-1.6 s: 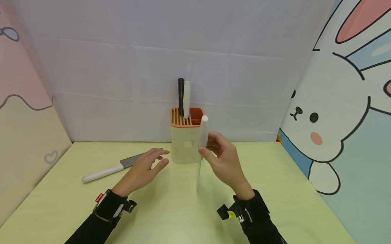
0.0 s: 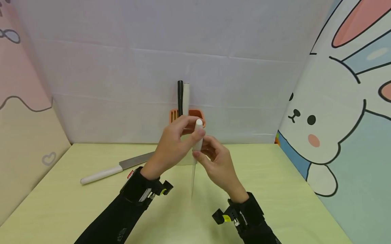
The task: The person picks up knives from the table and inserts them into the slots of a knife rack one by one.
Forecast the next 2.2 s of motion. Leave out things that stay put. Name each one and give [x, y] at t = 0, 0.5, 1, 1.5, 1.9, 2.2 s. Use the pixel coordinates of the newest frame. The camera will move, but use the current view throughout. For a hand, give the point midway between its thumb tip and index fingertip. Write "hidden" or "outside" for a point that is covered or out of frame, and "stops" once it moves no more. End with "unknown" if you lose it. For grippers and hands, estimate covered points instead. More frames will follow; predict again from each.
white knife with white blade: [196, 151] [197, 150] [197, 148] [191, 139] [188, 125] [184, 110]
left hand: [202, 128] [203, 129] [202, 125] [197, 114] [194, 94] [189, 71]
right hand: [193, 147] [194, 146] [196, 143] [202, 143] [208, 147] [213, 152]

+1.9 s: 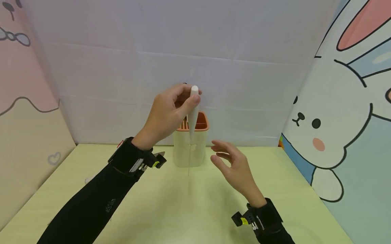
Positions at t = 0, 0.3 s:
white knife with white blade: [192, 127] [189, 113]
left hand: [199, 97] [194, 75]

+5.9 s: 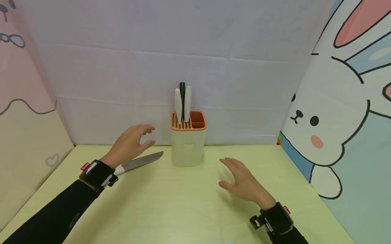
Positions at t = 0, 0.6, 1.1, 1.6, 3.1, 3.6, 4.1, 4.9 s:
white-handled knife with steel blade: [125, 167] [125, 167] [125, 167] [124, 169] [146, 182] [163, 180] [181, 180] [197, 185]
left hand: [154, 136] [126, 164] [115, 174] [113, 177] [133, 189] [150, 187] [168, 186] [185, 189]
right hand: [220, 171] [219, 176] [219, 178] [219, 179] [217, 178] stops

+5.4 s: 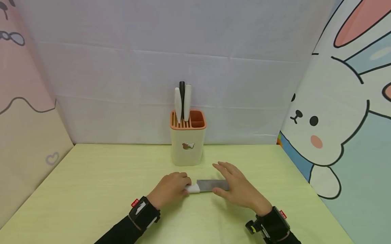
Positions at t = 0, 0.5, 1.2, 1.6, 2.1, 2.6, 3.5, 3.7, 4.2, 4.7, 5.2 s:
white-handled knife with steel blade: [200, 186] [200, 187] [200, 186] [200, 186] [200, 186] [200, 187] [202, 186] [202, 182] [199, 168] [198, 155] [194, 152]
left hand: [188, 190] [189, 191] [179, 178] [171, 174] [167, 174] [166, 173] [165, 170] stops
right hand: [213, 177] [212, 178] [198, 177] [189, 180] [184, 186] [183, 190] [185, 188] [187, 183] [187, 166] [187, 152] [190, 145]

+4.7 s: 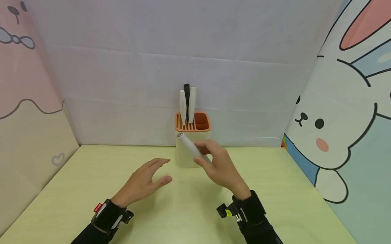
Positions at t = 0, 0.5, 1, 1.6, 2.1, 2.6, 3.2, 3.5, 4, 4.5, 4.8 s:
white-handled knife with steel blade: [203, 157] [200, 154] [197, 154] [197, 153] [196, 154] [197, 153] [197, 153] [198, 153] [194, 146] [184, 123] [180, 103]
left hand: [169, 169] [169, 169] [170, 169] [172, 159] [187, 139] [199, 128] [200, 128] [201, 128] [197, 116] [186, 87] [183, 61]
right hand: [192, 153] [196, 147] [196, 147] [196, 146] [195, 146] [195, 147] [196, 146] [196, 146] [199, 144] [212, 153] [218, 157]

